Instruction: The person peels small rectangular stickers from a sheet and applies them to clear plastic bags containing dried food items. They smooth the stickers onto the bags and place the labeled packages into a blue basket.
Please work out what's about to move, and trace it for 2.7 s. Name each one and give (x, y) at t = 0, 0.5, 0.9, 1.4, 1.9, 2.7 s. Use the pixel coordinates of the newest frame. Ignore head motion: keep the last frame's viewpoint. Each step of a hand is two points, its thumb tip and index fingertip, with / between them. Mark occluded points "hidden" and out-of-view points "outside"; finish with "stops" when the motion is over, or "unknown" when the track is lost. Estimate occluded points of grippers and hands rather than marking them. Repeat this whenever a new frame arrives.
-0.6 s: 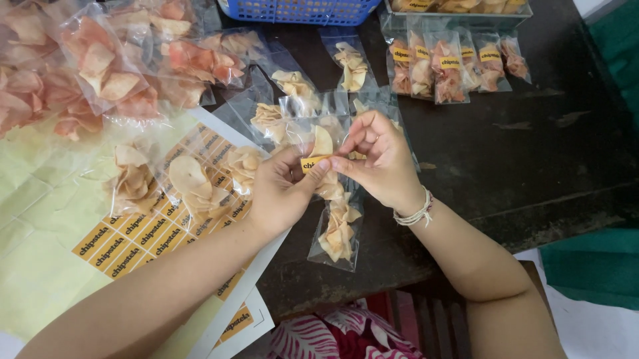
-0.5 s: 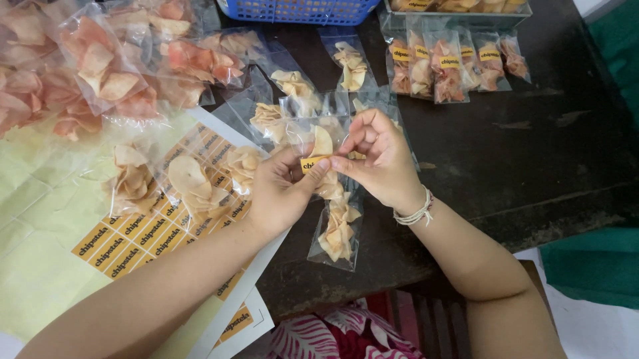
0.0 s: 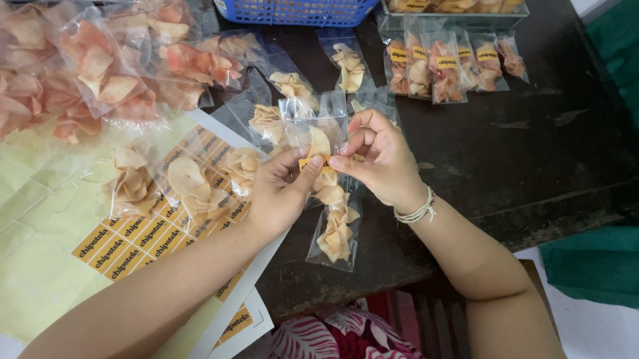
left hand: (316, 157)/(318, 155) (305, 152)/(321, 157) (295, 147)/(315, 151) (323, 167)/(312, 145) (315, 165)/(310, 144) (314, 161)/(312, 137)

